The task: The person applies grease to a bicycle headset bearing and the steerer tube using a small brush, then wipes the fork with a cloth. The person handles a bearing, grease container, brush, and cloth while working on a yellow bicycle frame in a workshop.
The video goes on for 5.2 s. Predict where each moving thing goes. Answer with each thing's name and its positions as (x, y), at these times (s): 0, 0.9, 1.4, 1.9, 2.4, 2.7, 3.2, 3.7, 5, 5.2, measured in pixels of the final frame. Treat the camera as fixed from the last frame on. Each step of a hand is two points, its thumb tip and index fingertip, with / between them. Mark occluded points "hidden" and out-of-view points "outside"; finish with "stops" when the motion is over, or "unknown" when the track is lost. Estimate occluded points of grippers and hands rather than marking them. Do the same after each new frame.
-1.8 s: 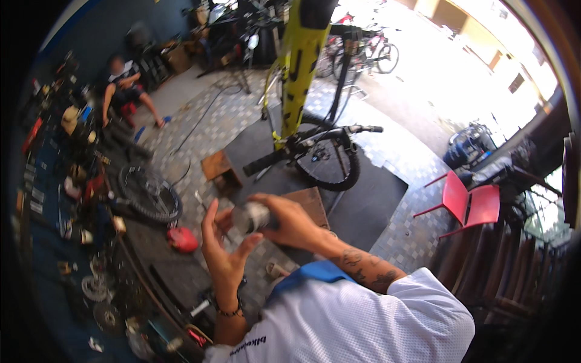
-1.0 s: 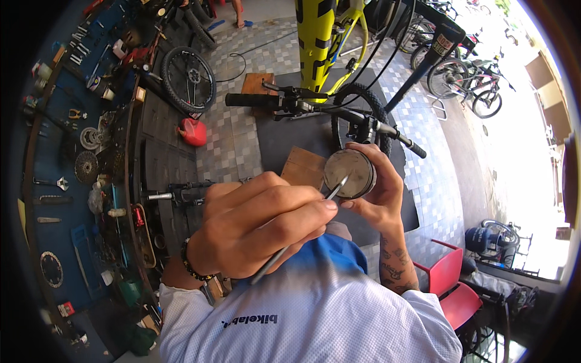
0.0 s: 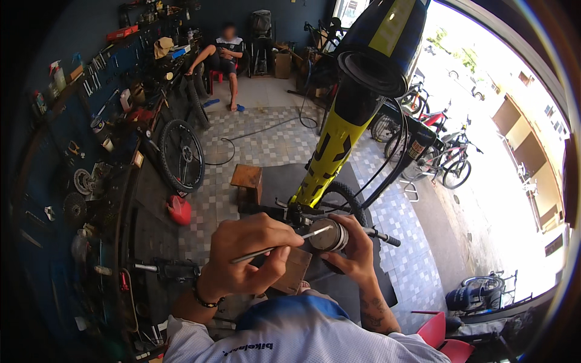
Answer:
small round grease tub: (328, 236) (350, 238) (350, 242) (351, 242) (352, 242) (357, 239) (381, 221) (370, 217) stops
thin black-handled brush: (282, 244) (294, 148) (274, 133) (279, 138) (297, 110) (286, 111) (349, 272) (348, 257) (314, 150) (322, 148)
left hand: (285, 250)/(296, 238) (290, 151)/(291, 108) (267, 137)/(278, 101) (272, 138)/(283, 101) (259, 119)/(291, 89) (237, 143)/(265, 116) (354, 270)/(370, 253) (343, 258)/(360, 242) (315, 181)/(320, 157) (322, 185)/(325, 160)
right hand: (319, 259)/(330, 217) (342, 261)/(350, 220) (342, 266)/(351, 224) (343, 265)/(352, 223) (344, 265)/(352, 224) (349, 263)/(361, 216) (413, 228)/(366, 200) (405, 223)/(358, 200) (396, 225)/(363, 199) (396, 223)/(363, 197)

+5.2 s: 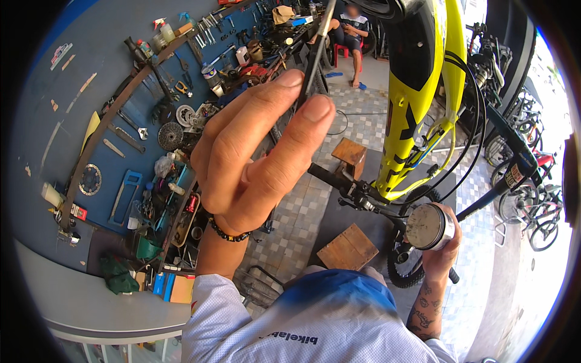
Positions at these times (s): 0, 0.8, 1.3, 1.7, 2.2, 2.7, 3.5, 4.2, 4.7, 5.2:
small round grease tub: (429, 227) (429, 223) (430, 220) (431, 220) (437, 221) (438, 225) (440, 223) (437, 235) stops
thin black-handled brush: (308, 80) (300, 98) (294, 88) (298, 104) (262, 64) (304, 95) (298, 96) (276, 99) (267, 51) (281, 47)
left hand: (309, 125)/(309, 93) (300, 100)/(309, 75) (301, 98)/(305, 73) (310, 115)/(292, 63) (252, 71)/(263, 49) (327, 111)/(305, 72) (316, 98)/(290, 72) (279, 76)/(276, 54) (249, 45)/(278, 39) (261, 38)/(303, 46)
right hand: (451, 248)/(434, 202) (458, 241)/(426, 205) (459, 238)/(426, 202) (456, 240)/(434, 198) (466, 240)/(433, 205) (464, 244)/(434, 209) (464, 244)/(435, 208) (460, 257)/(436, 217) stops

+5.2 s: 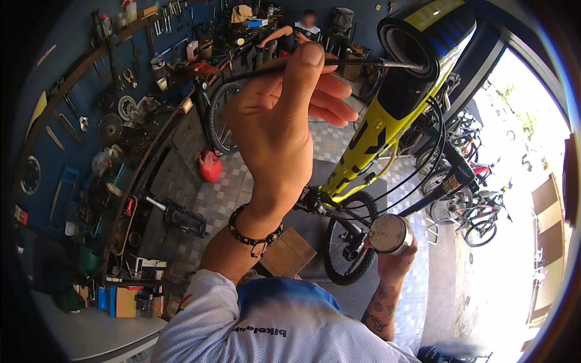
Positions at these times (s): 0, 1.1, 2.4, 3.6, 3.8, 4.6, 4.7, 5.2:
small round grease tub: (390, 234) (392, 237) (386, 234) (382, 233) (390, 236) (386, 243) stops
thin black-handled brush: (315, 63) (306, 86) (334, 125) (297, 71) (300, 60) (317, 33) (318, 32) (320, 38)
left hand: (309, 50)/(328, 66) (274, 98)/(300, 75) (336, 134)/(336, 108) (245, 91)/(272, 67) (260, 74)/(292, 41) (281, 36)/(316, 20) (282, 35)/(315, 17) (280, 41)/(309, 21)
right hand: (416, 251)/(385, 220) (416, 254)/(389, 222) (411, 250)/(387, 218) (407, 253)/(383, 216) (412, 256)/(391, 219) (406, 264)/(391, 225) stops

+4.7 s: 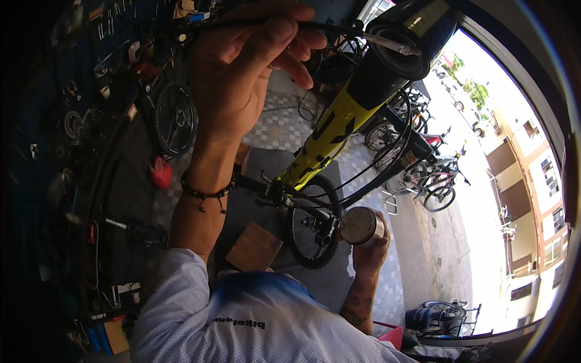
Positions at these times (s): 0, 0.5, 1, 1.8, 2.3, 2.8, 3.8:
small round grease tub: (361, 226) (361, 228) (360, 227) (365, 221) (358, 217) (380, 216) (380, 222)
thin black-handled brush: (300, 25) (301, 31) (299, 42) (296, 82) (307, 109) (323, 232) (293, 108)
left hand: (260, 26)/(296, 8) (256, 34)/(289, 12) (268, 52)/(283, 23) (294, 86)/(295, 75) (319, 97)/(316, 99) (331, 240)/(333, 215) (259, 135)/(277, 104)
right hand: (387, 243)/(362, 208) (388, 245)/(361, 209) (387, 244)/(361, 208) (389, 234)/(361, 204) (385, 229)/(357, 200) (409, 205)/(365, 198) (409, 215)/(365, 207)

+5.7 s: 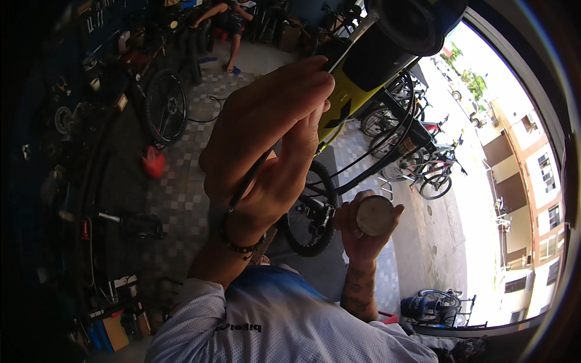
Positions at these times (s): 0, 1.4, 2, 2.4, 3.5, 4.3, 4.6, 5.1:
thin black-handled brush: (302, 108) (298, 72) (293, 72) (282, 68) (312, 44) (293, 71) (282, 68) (293, 60)
left hand: (307, 105)/(316, 77) (292, 74)/(302, 44) (306, 74)/(303, 41) (301, 69)/(294, 39) (286, 55)/(305, 24) (314, 70)/(306, 42) (298, 63)/(301, 33) (304, 62)/(320, 40)

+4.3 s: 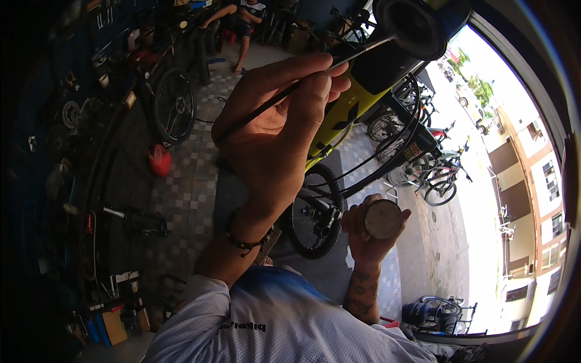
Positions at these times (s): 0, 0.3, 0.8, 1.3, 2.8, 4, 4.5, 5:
small round grease tub: (382, 220) (382, 219) (382, 218) (383, 218) (385, 199) (209, 212) (112, 191) hidden
thin black-handled brush: (304, 82) (294, 78) (305, 72) (346, 123) hidden (171, 213) (96, 189) hidden
left hand: (325, 81)/(318, 54) (310, 74)/(313, 45) (316, 74)/(332, 53) (358, 116)/(377, 121) unknown
right hand: (413, 212)/(366, 204) (412, 209)/(365, 201) (410, 209)/(364, 201) (413, 208)/(365, 200) (410, 189)/(372, 187) (220, 216)/(210, 198) (117, 187)/(123, 184) (157, 198)/(161, 195)

